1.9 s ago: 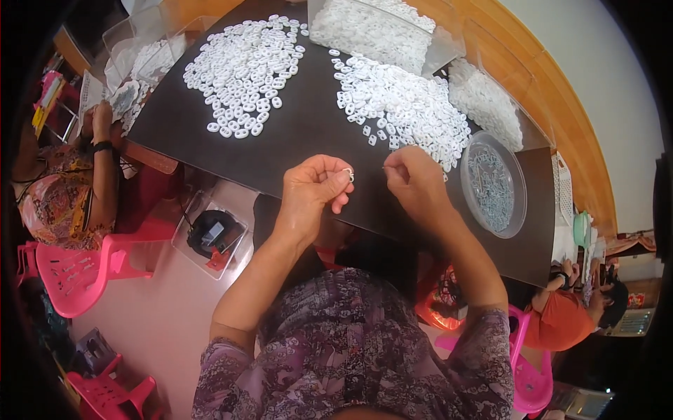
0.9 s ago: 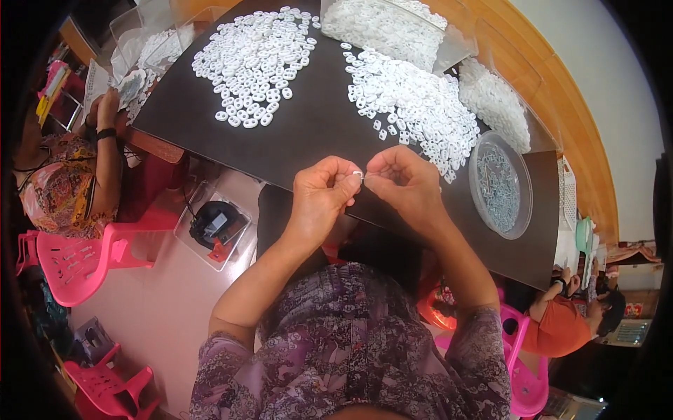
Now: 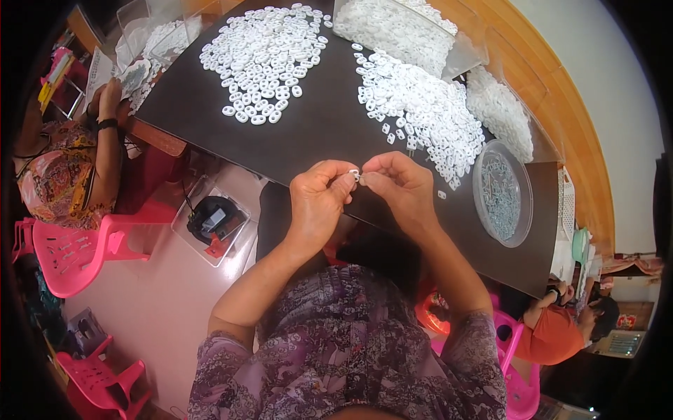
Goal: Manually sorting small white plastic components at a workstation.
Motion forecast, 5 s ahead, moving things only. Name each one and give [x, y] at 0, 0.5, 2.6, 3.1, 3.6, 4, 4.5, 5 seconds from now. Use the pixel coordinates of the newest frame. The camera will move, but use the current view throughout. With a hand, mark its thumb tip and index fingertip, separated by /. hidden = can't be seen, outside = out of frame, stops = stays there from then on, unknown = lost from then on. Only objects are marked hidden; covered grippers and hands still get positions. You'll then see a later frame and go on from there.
white oval plastic shell: hidden hidden hidden [378, 141] [362, 158] [355, 162] [351, 166] [348, 164]
left hand: [353, 175]/[356, 174] [355, 175]/[357, 173] [355, 164]/[358, 168] [349, 159]/[355, 160] [349, 166]/[351, 160] [346, 168]/[347, 163] [347, 170]/[347, 153] [341, 165]/[346, 155]
right hand: [366, 178]/[366, 169] [368, 175]/[366, 173] [395, 118]/[402, 116] [386, 142]/[381, 132] [373, 159]/[367, 151] [366, 163]/[360, 154] [361, 168]/[354, 159] [351, 179]/[351, 161]

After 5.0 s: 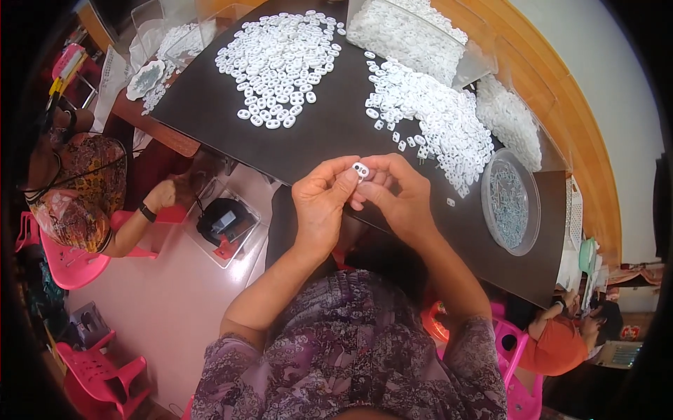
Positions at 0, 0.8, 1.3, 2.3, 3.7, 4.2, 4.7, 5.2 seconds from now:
left hand: [354, 171]/[359, 161] [353, 171]/[358, 164] [357, 183]/[361, 168] [352, 179]/[358, 179] [372, 134]/[373, 131] [394, 183]/[396, 178] stops
right hand: [363, 185]/[364, 167] [364, 187]/[371, 166] [360, 194]/[374, 173] [361, 187]/[371, 175] [458, 155]/[459, 149] [403, 188]/[399, 187] [401, 198]/[400, 197] [437, 171]/[438, 167]

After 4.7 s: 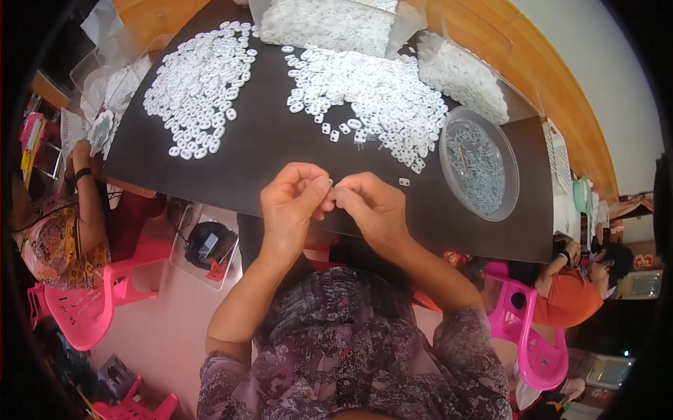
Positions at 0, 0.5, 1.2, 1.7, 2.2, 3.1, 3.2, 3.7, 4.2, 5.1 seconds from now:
small white plastic insert: [330, 183] [324, 182] hidden hidden hidden [314, 185] [314, 186] [315, 191] [313, 193] [298, 189]
thin metal pin: hidden hidden hidden hidden hidden [355, 171] [341, 180] [324, 191] [322, 192] [304, 187]
right hand: [342, 193]/[342, 192] [385, 151]/[385, 147] [374, 149]/[374, 144] [373, 152]/[374, 148] [376, 149]/[381, 147] [363, 172]/[365, 167] [347, 184]/[348, 174] [332, 195]/[330, 182] [329, 196]/[329, 183] [307, 188]/[310, 178]

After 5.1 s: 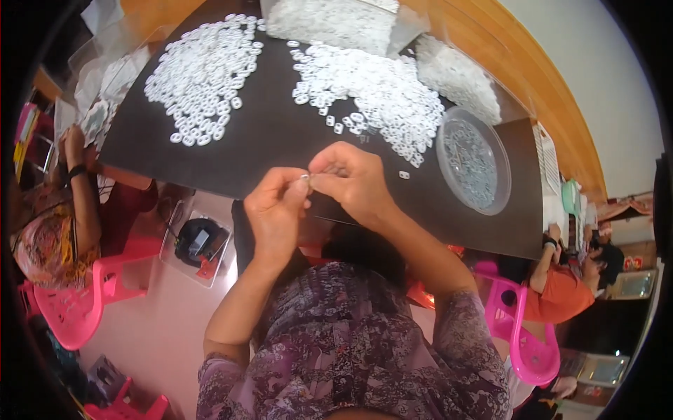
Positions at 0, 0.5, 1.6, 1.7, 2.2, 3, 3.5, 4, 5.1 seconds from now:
small white plastic insert: [305, 178] [304, 172] [315, 166] [312, 166] [316, 170] [313, 177] hidden hidden hidden
thin metal pin: [310, 176] [311, 172] [322, 162] [320, 162] [323, 165] hidden hidden hidden hidden
white oval plastic shell: hidden hidden [354, 117] [349, 122] [331, 156] [321, 165] [317, 171] stops
left hand: [305, 178]/[309, 177] [304, 171]/[308, 165] [315, 164]/[318, 161] [311, 165]/[316, 160] [318, 169]/[321, 163] [312, 176]/[317, 171] [315, 177]/[316, 158] [312, 175]/[315, 163] [307, 174]/[312, 164]
right hand: [314, 178]/[316, 168] [409, 155]/[409, 149] [360, 119]/[363, 114] [355, 127]/[356, 120] [339, 159]/[337, 145] [328, 170]/[325, 156] [327, 174]/[320, 164] [329, 178]/[321, 163] [320, 183]/[320, 163]

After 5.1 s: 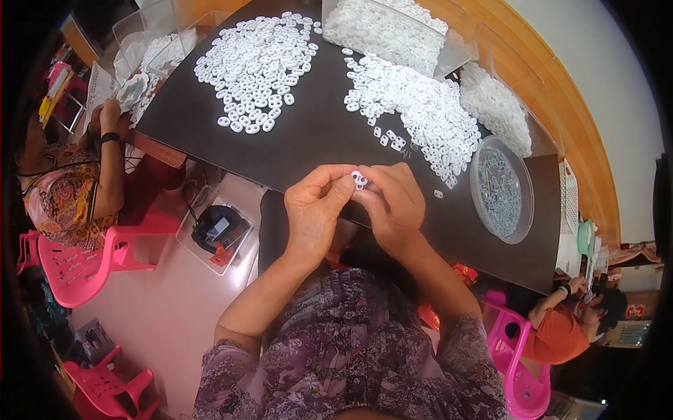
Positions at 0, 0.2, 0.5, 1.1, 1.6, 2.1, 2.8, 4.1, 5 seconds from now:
white oval plastic shell: [359, 180] [358, 180] [356, 184] [353, 182] [352, 186] [380, 173] hidden hidden hidden
left hand: [351, 179]/[356, 170] [350, 183]/[354, 165] [346, 184]/[351, 169] [340, 180]/[349, 169] [341, 182]/[346, 175] [354, 174]/[363, 164] [366, 130]/[372, 128] [361, 155]/[359, 154] [372, 155]/[374, 153]
right hand: [361, 189]/[366, 170] [357, 193]/[364, 170] [359, 194]/[362, 173] [352, 192]/[360, 175] [349, 191]/[358, 179] [387, 177]/[388, 170] [477, 125]/[476, 117] [408, 151]/[411, 152] [411, 157]/[411, 148]

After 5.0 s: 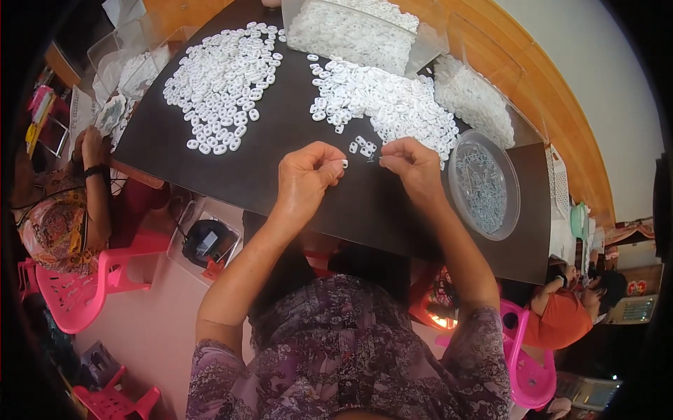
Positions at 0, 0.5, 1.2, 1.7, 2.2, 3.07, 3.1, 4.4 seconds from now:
small white plastic insert: [344, 164] [353, 158] [366, 151] hidden hidden [324, 193] [329, 195] [335, 209]
left hand: [341, 165]/[343, 162] [360, 164]/[360, 163] [360, 157]/[355, 161] [358, 151]/[355, 151] [366, 152]/[364, 156] [334, 194]/[335, 189] [335, 195]/[337, 190] [331, 211]/[331, 207]
right hand: [385, 162]/[384, 152] [373, 165]/[373, 153] [372, 161]/[370, 151] [377, 151]/[376, 142] [393, 155]/[388, 150] [354, 202]/[354, 188] [352, 203]/[352, 190] [344, 211]/[344, 197]

